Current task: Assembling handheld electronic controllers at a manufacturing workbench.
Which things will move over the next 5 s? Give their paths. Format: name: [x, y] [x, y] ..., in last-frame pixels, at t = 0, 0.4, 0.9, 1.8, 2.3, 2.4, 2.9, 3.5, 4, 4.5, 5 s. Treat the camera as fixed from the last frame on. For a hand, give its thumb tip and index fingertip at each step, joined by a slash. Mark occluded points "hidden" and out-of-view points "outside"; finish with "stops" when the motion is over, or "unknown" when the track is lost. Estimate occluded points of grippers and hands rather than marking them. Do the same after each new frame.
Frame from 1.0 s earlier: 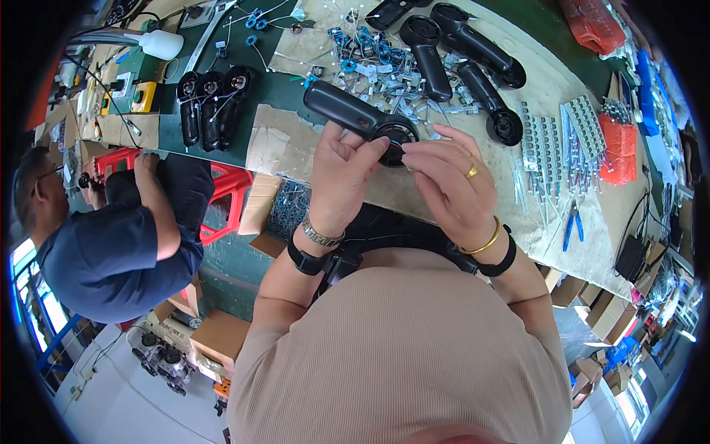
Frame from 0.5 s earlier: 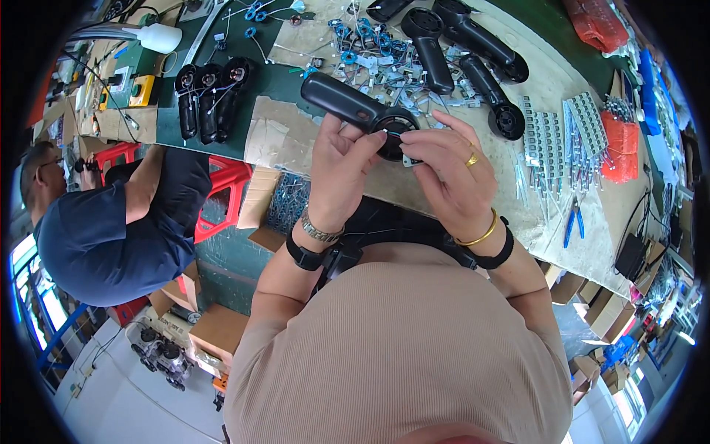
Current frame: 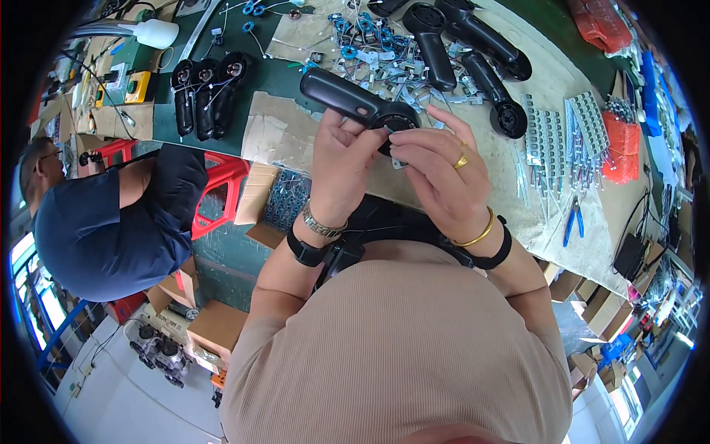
black plastic handheld housing with round head: [358, 104] [354, 103] [360, 100] [361, 109] [362, 107] [362, 108] [388, 159] [383, 186] [364, 164] [346, 156] [306, 154]
small circuit board with thin wire: [397, 162] [400, 159] [412, 144] [409, 137] [406, 130] [406, 132] hidden hidden hidden hidden hidden
left hand: [382, 129]/[366, 101] [379, 128]/[363, 100] [386, 132]/[367, 95] [389, 138]/[358, 90] [394, 143]/[362, 87] [392, 146]/[365, 90] [365, 137]/[359, 88] [394, 176]/[406, 137] [368, 162]/[363, 120] [346, 152]/[332, 112] [305, 151]/[280, 120]
right hand: [414, 160]/[401, 152] [416, 158]/[402, 150] [421, 144]/[411, 131] [416, 148]/[417, 132] [414, 144]/[422, 120] [416, 144]/[428, 114] [445, 163]/[437, 139] [427, 191]/[417, 174] [479, 140]/[480, 130] [421, 119]/[420, 108] [312, 79]/[312, 64]

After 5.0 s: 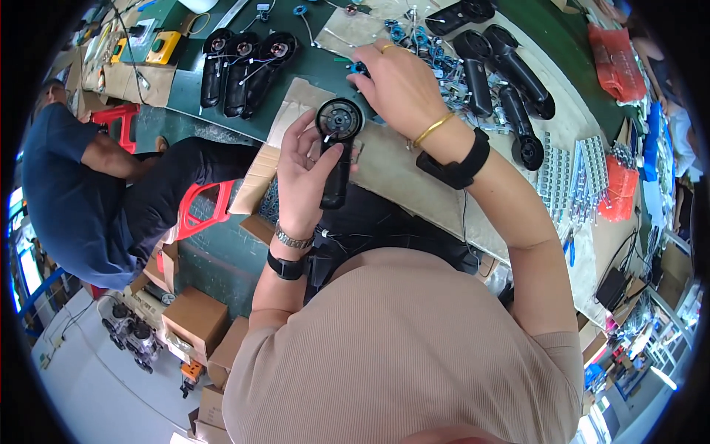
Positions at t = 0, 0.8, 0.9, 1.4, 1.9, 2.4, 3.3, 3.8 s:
black plastic handheld housing with round head: [337, 151] [368, 155] [375, 155] [399, 161] [401, 167] [400, 173] [399, 181] [412, 163]
blue motor stator with white wire: [358, 69] [423, 129] [417, 132] [415, 136] [420, 143] [422, 148] [427, 157] hidden
left hand: [338, 148]/[315, 111] [370, 145]/[356, 109] [379, 146]/[364, 109] [400, 158]/[390, 111] [400, 163]/[398, 116] [397, 170]/[400, 120] [394, 178]/[399, 129] [404, 182]/[408, 128]
right hand: [357, 78]/[359, 63] [430, 137]/[423, 110] [426, 144]/[418, 120] [428, 146]/[418, 123] [436, 148]/[423, 127] [432, 154]/[424, 134] [430, 164]/[424, 143] [436, 169]/[424, 151]

